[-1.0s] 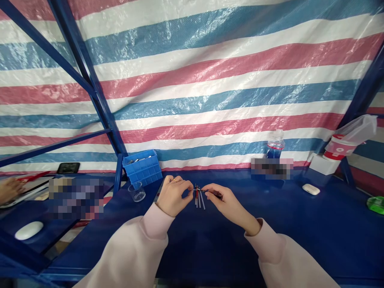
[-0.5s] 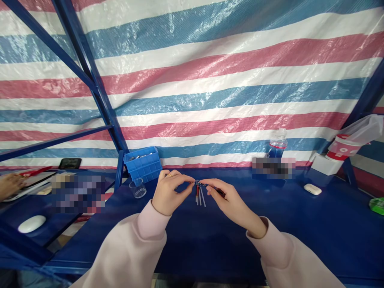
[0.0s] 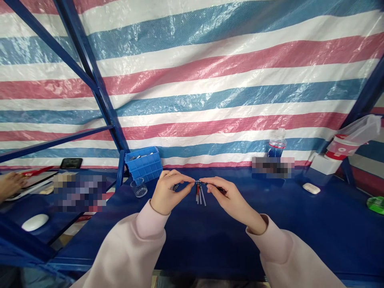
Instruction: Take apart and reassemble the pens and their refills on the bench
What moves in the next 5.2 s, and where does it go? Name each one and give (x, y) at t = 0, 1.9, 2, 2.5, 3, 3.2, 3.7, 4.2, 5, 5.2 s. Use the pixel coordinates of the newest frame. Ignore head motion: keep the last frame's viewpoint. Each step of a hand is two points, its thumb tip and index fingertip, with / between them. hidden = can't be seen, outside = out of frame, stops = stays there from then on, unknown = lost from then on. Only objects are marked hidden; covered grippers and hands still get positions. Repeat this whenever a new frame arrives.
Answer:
clear pen refill with dark tip: (199, 182) (190, 181) (190, 180) (192, 183) hidden hidden hidden (202, 191) stops
clear pen refill: (203, 197) (203, 197) (203, 197) (203, 197) (203, 197) (203, 197) (209, 197) (215, 198) (219, 187) (217, 184)
right hand: (210, 186)/(200, 180) (193, 184)/(192, 186) (191, 183)/(192, 185) (192, 186)/(194, 184) (195, 186)/(197, 176) (196, 187)/(194, 177) (200, 187)/(196, 182) (212, 186)/(212, 176) (222, 190)/(221, 185) (221, 187)/(219, 182)

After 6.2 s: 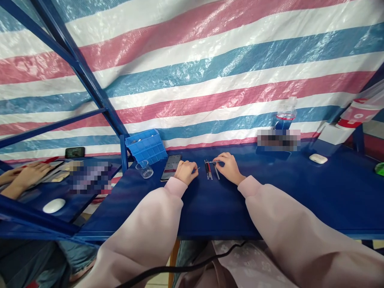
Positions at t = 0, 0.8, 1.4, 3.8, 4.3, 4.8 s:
clear pen refill: (212, 162) (206, 165) (207, 166) (204, 171) stops
left hand: (197, 170)/(196, 171) (199, 168)/(200, 168) (200, 169)/(202, 168) (208, 173)/(203, 166) (207, 172)/(205, 167) (181, 168)/(182, 164)

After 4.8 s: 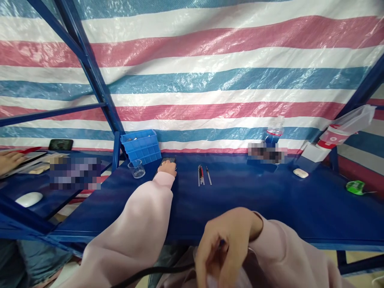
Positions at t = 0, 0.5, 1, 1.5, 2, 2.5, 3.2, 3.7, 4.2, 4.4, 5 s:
clear pen refill with black ink: (209, 176) (209, 176) (204, 177) (205, 179) (210, 173) (211, 170) (197, 164) stops
left hand: (174, 171)/(175, 168) (173, 169)/(174, 168) (176, 170)/(176, 169) (175, 170)/(177, 167) (175, 171)/(175, 170) (178, 175)/(177, 172) (189, 162)/(191, 161) (192, 164)/(193, 164) stops

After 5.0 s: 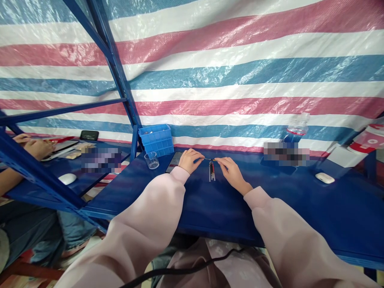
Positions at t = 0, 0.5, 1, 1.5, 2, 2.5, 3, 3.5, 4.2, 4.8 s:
clear pen refill with black ink: (210, 159) (210, 159) (210, 156) (209, 156) (204, 165) (207, 174) (208, 173) (208, 173) hidden hidden
red pen refill: (214, 171) (214, 171) (214, 171) (214, 171) (214, 171) (214, 171) (214, 171) (214, 171) (215, 170) (220, 166)
left hand: (204, 158)/(204, 159) (204, 158)/(205, 159) (205, 156)/(204, 155) (215, 164)/(215, 164) (207, 164)/(203, 169) (210, 169)/(204, 175) (210, 173)/(207, 170) (208, 188)/(211, 161) (211, 185)/(212, 160) (212, 183)/(212, 162)
right hand: (221, 163)/(213, 160) (220, 163)/(213, 159) (219, 162)/(215, 162) (215, 165)/(215, 168) (217, 165)/(218, 166) (215, 171)/(219, 172) (215, 172)/(219, 172) (216, 172)/(219, 172) (216, 172)/(219, 172) (223, 171)/(222, 165)

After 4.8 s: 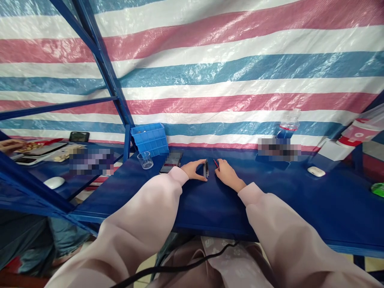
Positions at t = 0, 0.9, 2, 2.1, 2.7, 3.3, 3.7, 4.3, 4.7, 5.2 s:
red pen refill: (215, 164) (215, 163) (212, 161) (212, 161) (208, 161) stops
left hand: (207, 181)/(207, 160) (181, 165)/(182, 163) (186, 169)/(184, 167) (187, 169)/(185, 167) (197, 163)/(198, 162) (199, 162)/(201, 160) (199, 162)/(200, 160) (198, 162)/(200, 161) (198, 162)/(200, 161) (202, 163)/(203, 157)
right hand: (218, 169)/(217, 163) (220, 169)/(217, 163) (218, 167)/(214, 162) (218, 167)/(214, 162) (218, 166)/(212, 162) (217, 166)/(211, 163) (217, 166)/(211, 163) (217, 166)/(211, 163) (217, 166)/(211, 164) (213, 167)/(207, 164)

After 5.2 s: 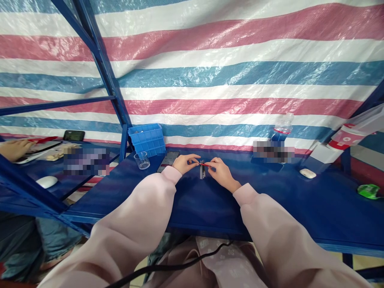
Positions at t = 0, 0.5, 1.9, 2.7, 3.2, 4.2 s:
red pen refill: (205, 164) (201, 159) (193, 170) stops
black pen refill: (204, 171) (204, 171) (203, 167) (204, 155) (209, 151) (203, 150)
left hand: (198, 164)/(200, 158) (205, 164)/(204, 165) (177, 166)/(181, 164) (173, 165)/(177, 165) (176, 165)/(180, 161) (172, 170)/(175, 167)
right hand: (209, 168)/(204, 165) (204, 166)/(203, 167) (206, 168)/(208, 167) (208, 159)/(208, 160) (213, 156)/(211, 149) (209, 157)/(206, 152)

